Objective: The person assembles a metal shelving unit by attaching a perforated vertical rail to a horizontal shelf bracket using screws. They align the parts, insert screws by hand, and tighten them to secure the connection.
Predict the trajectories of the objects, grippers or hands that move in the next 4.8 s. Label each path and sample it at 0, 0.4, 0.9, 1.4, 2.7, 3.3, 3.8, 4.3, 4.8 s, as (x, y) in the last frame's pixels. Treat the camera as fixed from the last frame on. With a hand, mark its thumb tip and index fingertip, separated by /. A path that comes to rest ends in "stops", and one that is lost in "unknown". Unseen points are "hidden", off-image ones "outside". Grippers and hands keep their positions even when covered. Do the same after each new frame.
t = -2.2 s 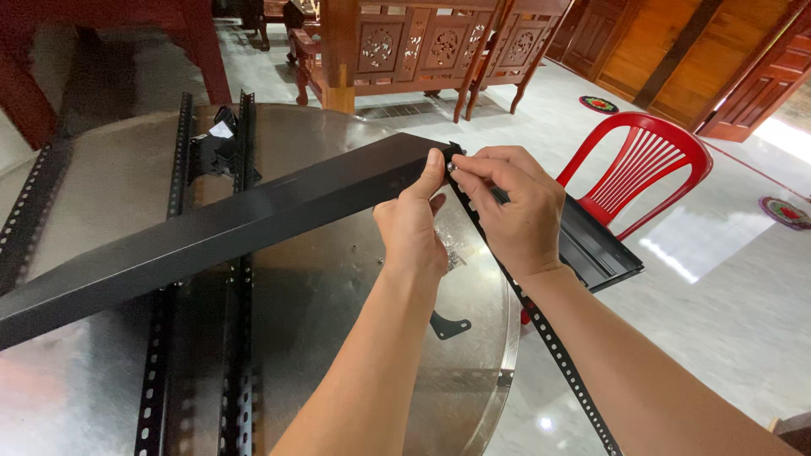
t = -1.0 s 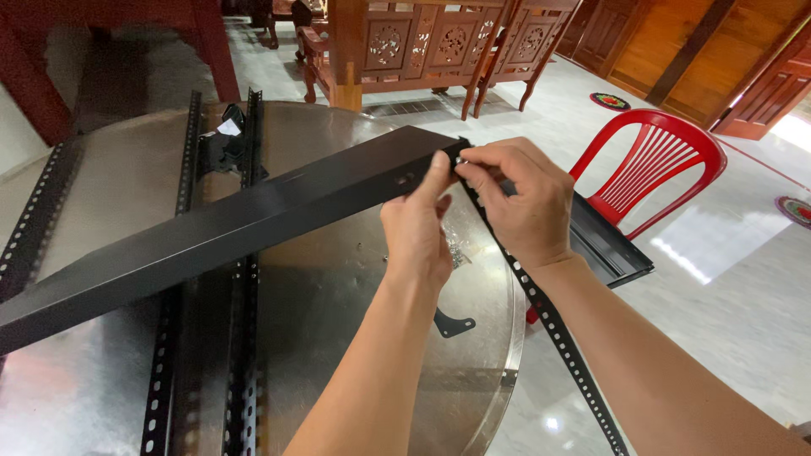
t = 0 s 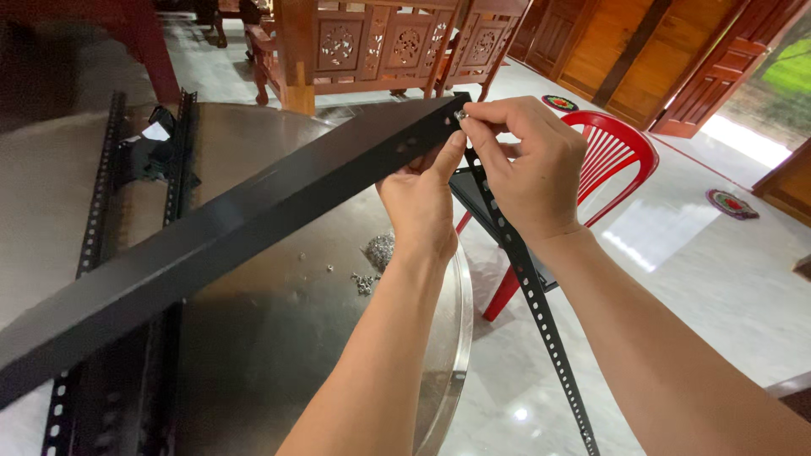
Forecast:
black metal shelf panel: (228, 234) (219, 233) (214, 231) (209, 234) (204, 231) (200, 232) (205, 230) (207, 235) (211, 236)
right hand: (471, 119)/(472, 108) (461, 111)/(475, 105) (450, 109)/(474, 114) (455, 112)/(471, 120) (458, 127)/(460, 115) (457, 129)/(457, 114) (454, 128)/(462, 117) (451, 131)/(473, 126) (470, 138)/(472, 122)

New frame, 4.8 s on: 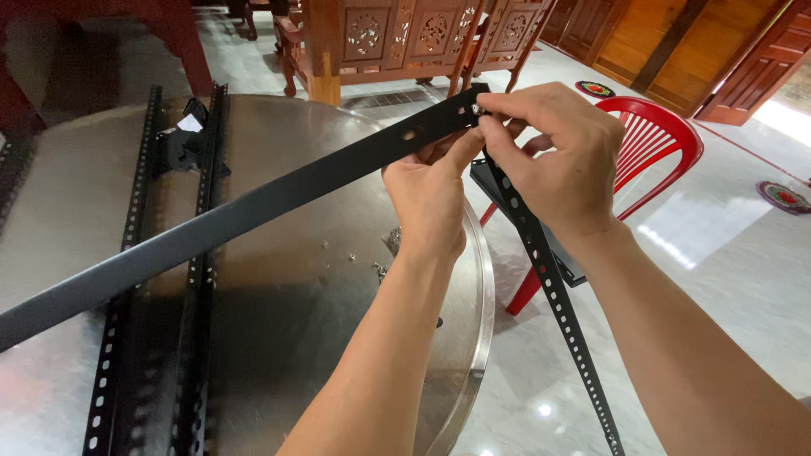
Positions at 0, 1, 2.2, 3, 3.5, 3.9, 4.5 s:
black metal shelf panel: (232, 217) (231, 215) (215, 219) (207, 227) (198, 241) (222, 242) (240, 239)
black perforated rail: (549, 272) (546, 270) (510, 265) (513, 270) (514, 258) (513, 248) (514, 255)
small silver screw and nut: (476, 109) (476, 107) (437, 113) (431, 118) (432, 116) (431, 120) hidden
left hand: (480, 133)/(469, 117) (479, 135)/(464, 118) (443, 136)/(428, 119) (441, 144)/(423, 122) (427, 145)/(413, 127) (422, 144)/(408, 125) (417, 154)/(401, 133)
right hand: (494, 120)/(497, 103) (495, 120)/(505, 113) (452, 125)/(463, 127) (448, 124)/(456, 114) (430, 124)/(438, 110) (438, 123)/(442, 111) (438, 129)/(443, 118)

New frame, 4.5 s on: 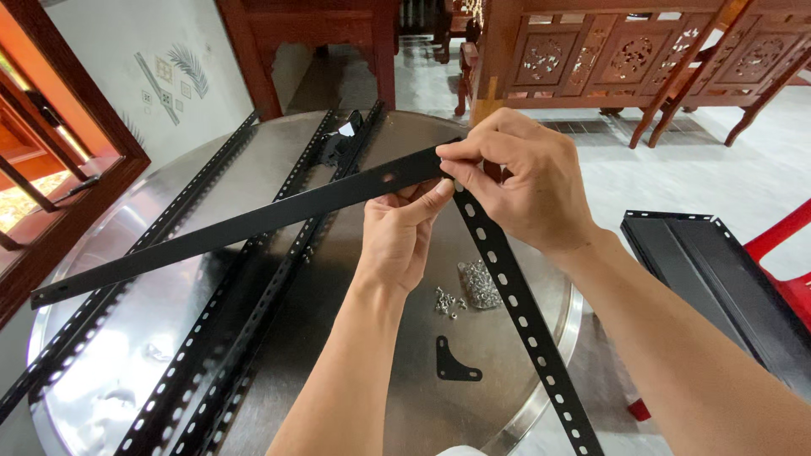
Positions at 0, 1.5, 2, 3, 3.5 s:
black metal shelf panel: (247, 224) (235, 225) (215, 228) (203, 200) (210, 171)
black perforated rail: (532, 332) (523, 340) (516, 363) (526, 343) (556, 294)
small silver screw and nut: hidden hidden (423, 169) (393, 111) (401, 18)
left hand: (446, 186)/(434, 162) (446, 198)/(432, 171) (427, 208)/(414, 182) (139, 257)/(80, 194) (199, 154)/(201, 143)
right hand: (445, 164)/(452, 153) (427, 166)/(444, 163) (458, 263)/(514, 194) (489, 301)/(506, 266) (506, 225)/(509, 204)

